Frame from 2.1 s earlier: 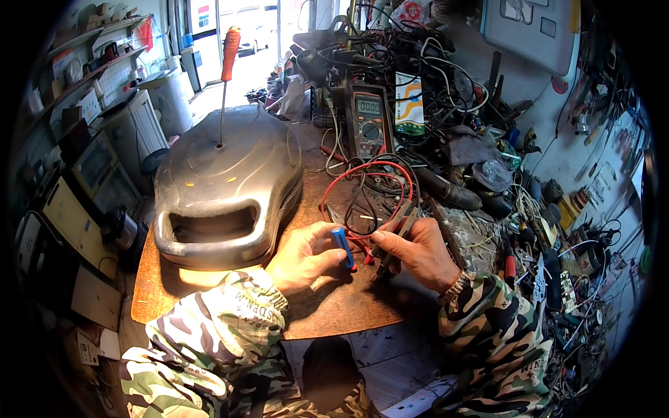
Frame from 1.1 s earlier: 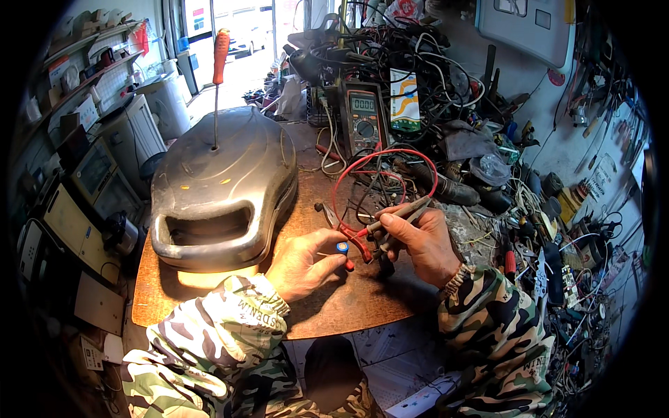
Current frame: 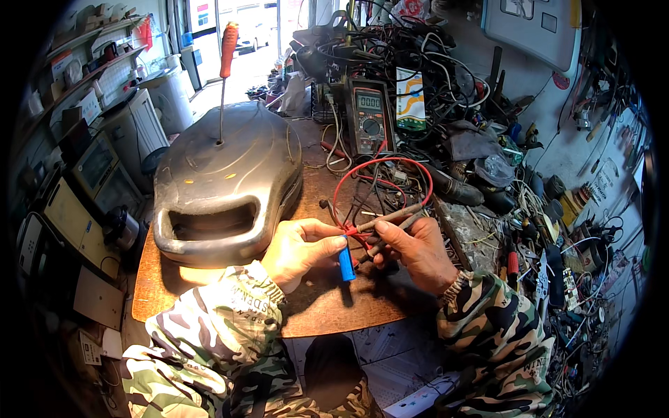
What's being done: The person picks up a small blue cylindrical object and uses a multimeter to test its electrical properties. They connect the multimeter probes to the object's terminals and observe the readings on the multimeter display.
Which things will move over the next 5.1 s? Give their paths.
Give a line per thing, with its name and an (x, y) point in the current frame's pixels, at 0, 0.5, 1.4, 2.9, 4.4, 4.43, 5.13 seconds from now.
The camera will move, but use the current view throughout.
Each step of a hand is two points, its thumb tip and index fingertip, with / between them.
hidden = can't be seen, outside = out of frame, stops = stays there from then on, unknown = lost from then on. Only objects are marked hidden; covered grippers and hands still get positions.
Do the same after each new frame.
blue cylindrical battery: (345, 262) (347, 252) (342, 255) (343, 252) (339, 256) (338, 256) (330, 256)
red-lead multimeter probe: (383, 219) (375, 198) (375, 203) (372, 198) (377, 207) (378, 207) (370, 211)
black-lead multimeter probe: (397, 231) (414, 258) (400, 278) (362, 292) (360, 296) stops
left hand: (340, 241)/(340, 235) (336, 230)/(339, 231) (337, 233)/(338, 231) (336, 232)/(336, 231) (336, 232)/(335, 233) (337, 233)/(335, 233) (328, 235)/(325, 236)
right hand: (382, 224)/(371, 229) (387, 273)/(388, 267) (376, 288)/(376, 271) (383, 317)/(366, 300) (377, 318)/(361, 302) (377, 318)/(361, 302) (367, 324)/(357, 308)

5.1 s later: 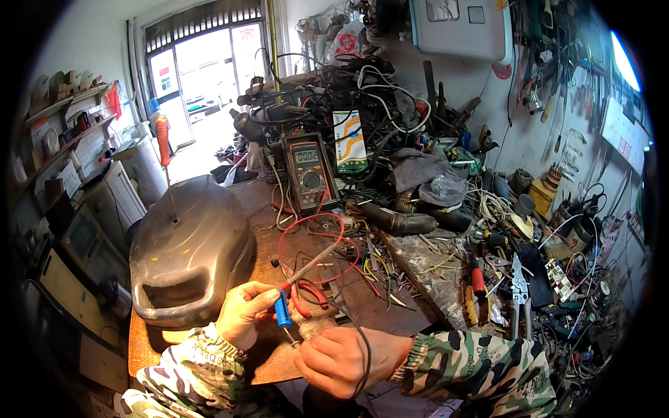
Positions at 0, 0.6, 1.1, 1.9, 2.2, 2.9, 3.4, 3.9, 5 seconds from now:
blue cylindrical battery: (282, 309) (278, 311) (279, 312) (286, 302) (291, 298) (293, 298) (301, 302) (304, 305) (305, 311)
red-lead multimeter probe: (311, 263) (312, 265) (310, 268) (303, 268) (293, 266) (288, 266) (282, 272) stops
black-lead multimeter probe: (298, 346) (298, 346) (298, 346) (326, 345) (363, 264) (363, 261) (355, 279) stops
left hand: (275, 292)/(275, 292) (272, 294)/(271, 295) (273, 294)/(274, 294) (278, 286)/(282, 282) (281, 286)/(283, 273) (292, 297)/(289, 272) (289, 294)/(291, 280) (304, 311)/(307, 289) (290, 295)/(302, 295)
right hand: (320, 367)/(305, 354) (314, 370)/(302, 357) (320, 371)/(303, 357) (315, 341)/(322, 334) (350, 274)/(365, 283) (358, 273)/(374, 276) (324, 310)/(332, 301) (317, 320)/(320, 320) (316, 322)/(319, 322)

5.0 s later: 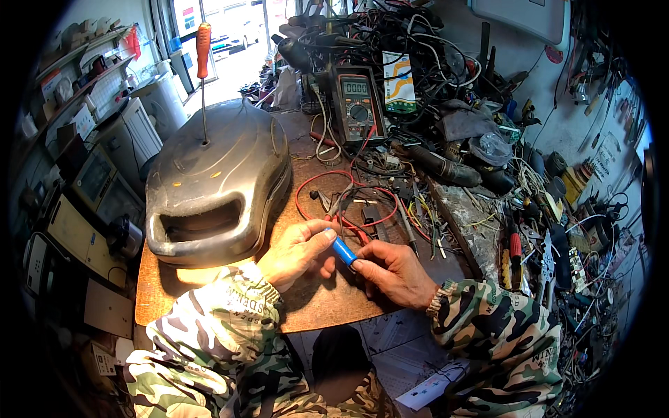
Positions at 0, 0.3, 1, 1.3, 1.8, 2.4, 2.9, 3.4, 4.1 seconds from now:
blue cylindrical battery: (344, 252) (342, 250) (315, 229) (307, 240) (323, 252) (326, 255) (324, 249) (314, 261) (328, 247)
black battery charger with cord: (374, 224) (374, 224) (374, 224) (374, 224) (382, 224) (446, 171) (502, 121) (377, 216) (343, 242)
left hand: (332, 232)/(341, 234) (328, 230)/(339, 241) (298, 200)/(311, 214) (317, 216)/(320, 223) (340, 257)/(344, 258) (343, 263)/(344, 259) (348, 256)/(350, 247) (334, 228)/(347, 221) (300, 199)/(334, 216)
right hand: (357, 265)/(357, 266) (358, 263)/(355, 268) (352, 277)/(352, 270) (359, 271)/(362, 265) (388, 241)/(404, 224) (460, 171)/(467, 163) (513, 133)/(518, 122) (394, 225)/(393, 217) (332, 261)/(345, 250)

